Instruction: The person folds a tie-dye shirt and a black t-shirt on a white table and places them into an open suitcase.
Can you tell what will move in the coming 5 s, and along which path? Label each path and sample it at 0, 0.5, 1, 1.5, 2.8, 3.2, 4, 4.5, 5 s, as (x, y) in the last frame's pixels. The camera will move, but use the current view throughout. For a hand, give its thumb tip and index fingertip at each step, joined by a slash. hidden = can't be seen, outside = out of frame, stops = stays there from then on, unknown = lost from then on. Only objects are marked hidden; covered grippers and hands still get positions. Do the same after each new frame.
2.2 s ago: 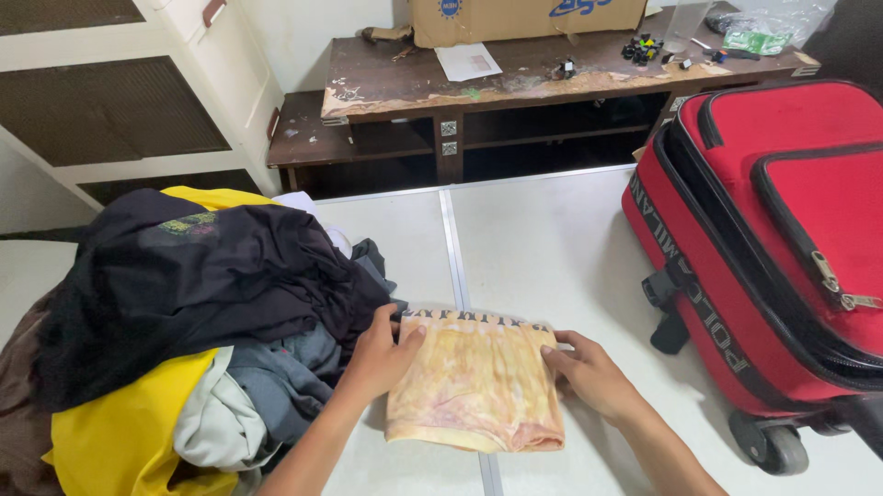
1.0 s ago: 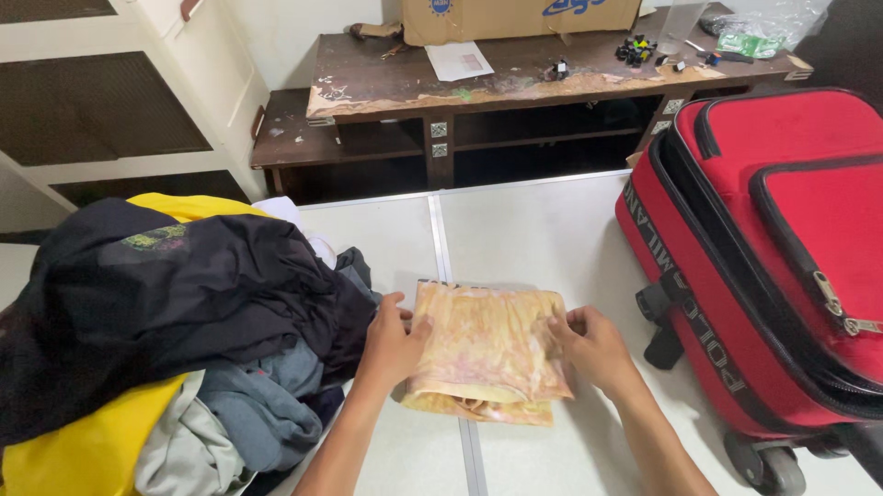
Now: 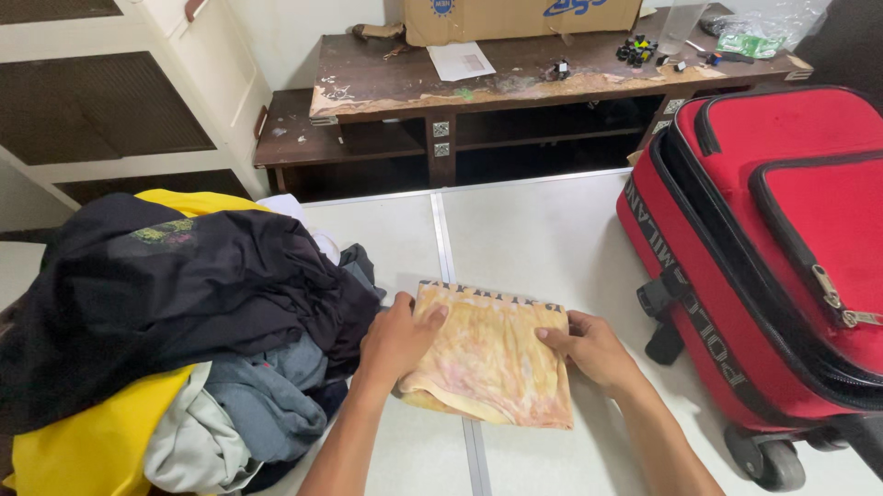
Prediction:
left hand: (440, 314)/(410, 316) (443, 309)/(421, 299) (483, 321)/(474, 286) (465, 325)/(443, 286) (449, 306)/(433, 296) (445, 290)/(424, 279) (466, 314)/(446, 280) (479, 316)/(461, 278) (474, 374)/(473, 334)
right hand: (541, 331)/(542, 335) (547, 309)/(544, 308) (513, 334)/(507, 290) (535, 313)/(549, 278) (517, 307)/(530, 295) (522, 288)/(537, 275) (503, 317)/(512, 280) (505, 309)/(512, 275) (515, 320)/(515, 281)

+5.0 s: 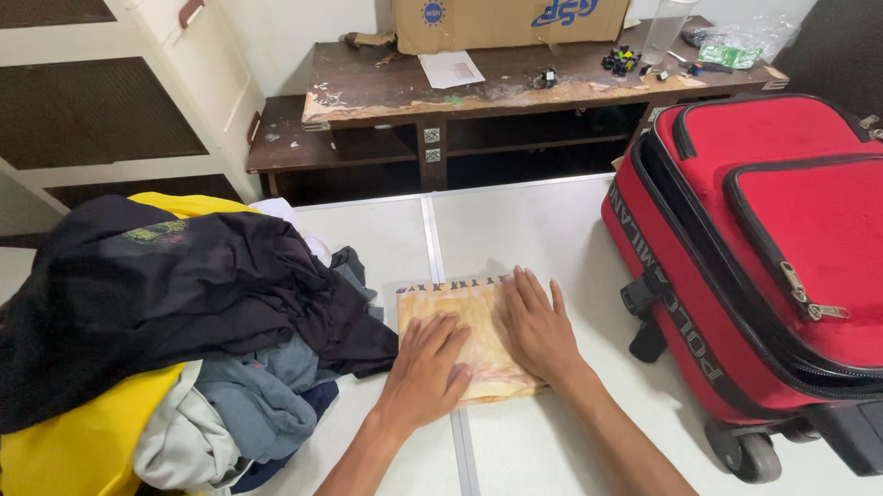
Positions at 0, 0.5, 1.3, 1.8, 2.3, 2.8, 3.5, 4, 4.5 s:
yellow tie-dye shirt: (477, 342) (475, 343) (463, 318) (463, 318) (463, 318) (463, 318) (463, 318) (489, 341) (470, 348)
red suitcase: (745, 262) (745, 262) (820, 261) (836, 268) (823, 269) (757, 288) (760, 286) stops
left hand: (464, 369)/(463, 331) (474, 366)/(464, 311) (751, 270)/(751, 259) (792, 227)/(776, 154) (764, 272)/(751, 280) (760, 270)/(744, 278) (742, 267)/(736, 273) (495, 300)/(466, 267) (440, 347)/(391, 323)
right hand: (504, 317)/(504, 280) (505, 364)/(498, 324) (790, 332)/(834, 249) outside outside outside outside outside (511, 319)/(544, 304)

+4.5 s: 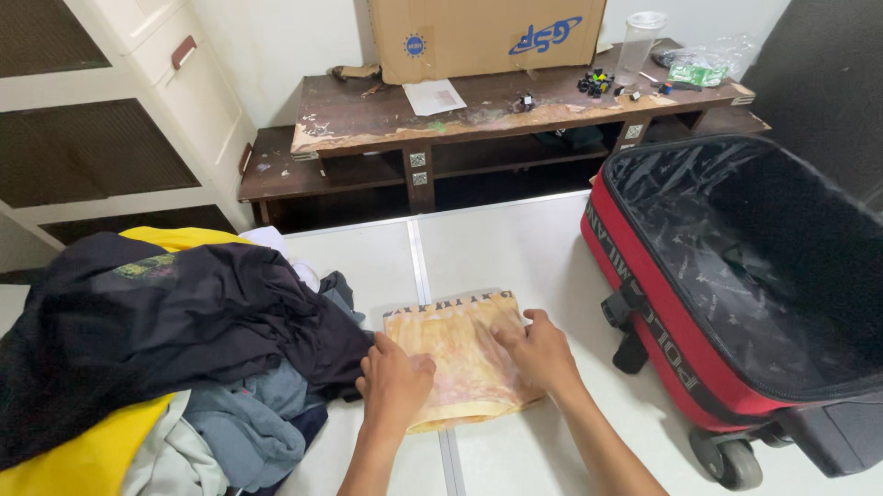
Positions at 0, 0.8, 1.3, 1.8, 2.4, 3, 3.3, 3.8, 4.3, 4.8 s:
yellow tie-dye shirt: (462, 361) (474, 374) (584, 295) (723, 234) (673, 241) (674, 218) (677, 230) (675, 240) stops
left hand: (429, 363)/(380, 341) (436, 338)/(443, 330) (530, 238)/(535, 227) (691, 185)/(698, 190) (646, 205)/(616, 196) (681, 238)/(644, 201) (682, 240)/(660, 215) (558, 248)/(553, 217) (315, 354)/(293, 323) (320, 363)/(307, 340)
right hand: (498, 331)/(531, 314) (516, 330)/(510, 329) (676, 254)/(660, 233) (788, 191)/(772, 190) (703, 202)/(715, 203) (677, 224)/(714, 178) (674, 225)/(704, 181) (672, 187)/(689, 185) (359, 374)/(357, 328) (239, 312)/(263, 286)

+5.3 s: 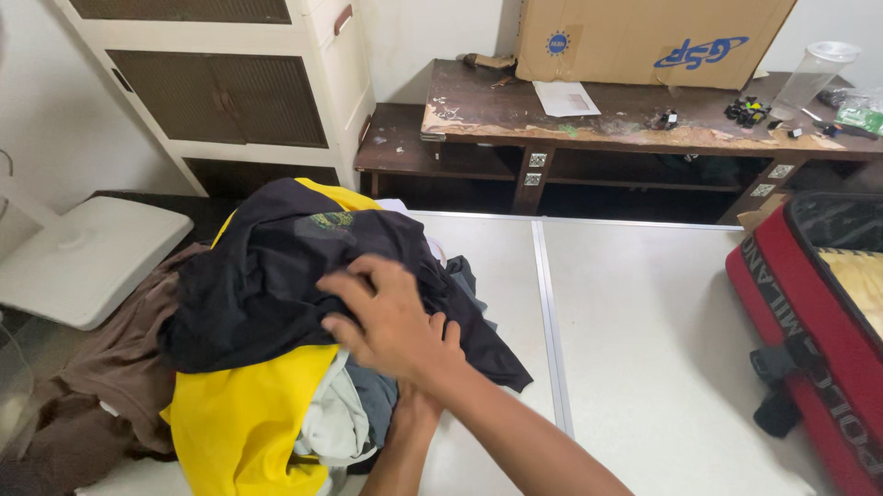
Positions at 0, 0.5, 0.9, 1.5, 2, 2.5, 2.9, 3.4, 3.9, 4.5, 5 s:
black t-shirt: (304, 287) (347, 276) (406, 305) (582, 358) (562, 361) (600, 309) (622, 189) (601, 262) (575, 354) (590, 353) (596, 303)
left hand: (460, 354)/(446, 345) (464, 339)/(456, 301) (525, 347)/(501, 300) (630, 318)/(611, 274) (595, 318)/(590, 316) (522, 238)/(523, 222) (435, 50)/(464, 35) (436, 217)/(426, 134) (465, 327)/(479, 294) (475, 305)/(477, 297) (436, 169)/(439, 163)
right hand: (340, 327)/(339, 280) (485, 186)/(483, 212) (610, 252)/(592, 273) (755, 319)/(719, 260) (623, 370)/(642, 320) (841, 242)/(830, 199) outside (810, 211)/(785, 199) (705, 351)/(703, 342) (715, 351)/(710, 340) (783, 321)/(752, 306)

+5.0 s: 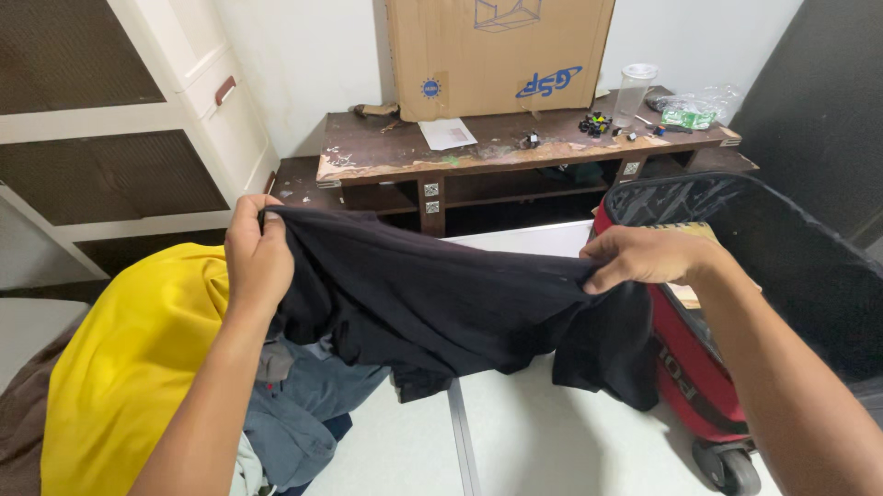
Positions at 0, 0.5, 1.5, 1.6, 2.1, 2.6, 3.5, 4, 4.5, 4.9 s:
black t-shirt: (448, 303) (438, 365) (427, 171) (427, 201) (422, 362) (439, 380) (445, 372) (423, 243) (427, 213) (431, 270)
left hand: (277, 212)/(280, 206) (210, 390)/(226, 362) (128, 198)/(117, 198) (141, 248)/(125, 243) outside outside (320, 324)/(308, 317) (174, 184)/(183, 183) (89, 128)/(105, 122) outside
right hand: (590, 286)/(576, 278) (681, 384)/(617, 346) (752, 122)/(735, 103) (751, 166)/(725, 147) (650, 440)/(615, 415) (641, 480)/(640, 463) (557, 300)/(565, 303) (639, 138)/(628, 144) (740, 78)/(712, 82) (829, 139)/(800, 134)

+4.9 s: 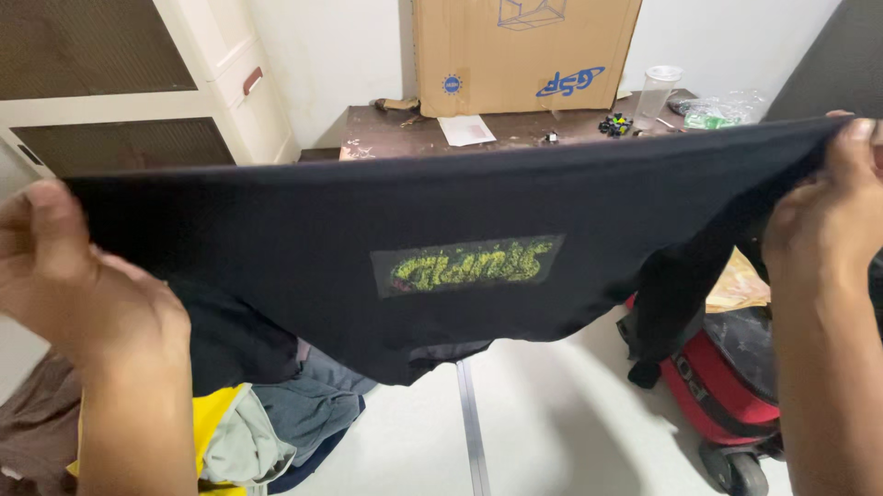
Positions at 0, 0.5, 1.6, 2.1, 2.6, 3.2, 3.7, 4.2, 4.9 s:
black t-shirt: (462, 248) (464, 361) (464, 372) (462, 372) (456, 364) (473, 336) (498, 339) (504, 347) (500, 353)
left hand: (53, 197)/(57, 199) (148, 289)/(154, 286) (450, 344)/(437, 309) (422, 345)/(400, 312) (405, 315)/(392, 285) (493, 421)/(456, 369) (497, 376)/(482, 337) (504, 441)/(464, 383) (462, 314)/(443, 279)
right hand: (851, 145)/(822, 139) (699, 185)/(700, 187) (492, 338)/(488, 317) (533, 330)/(535, 302) (496, 366)/(545, 338) (499, 299)/(515, 260) (486, 304)/(503, 278) (502, 323)/(514, 287) (537, 307)/(557, 281)

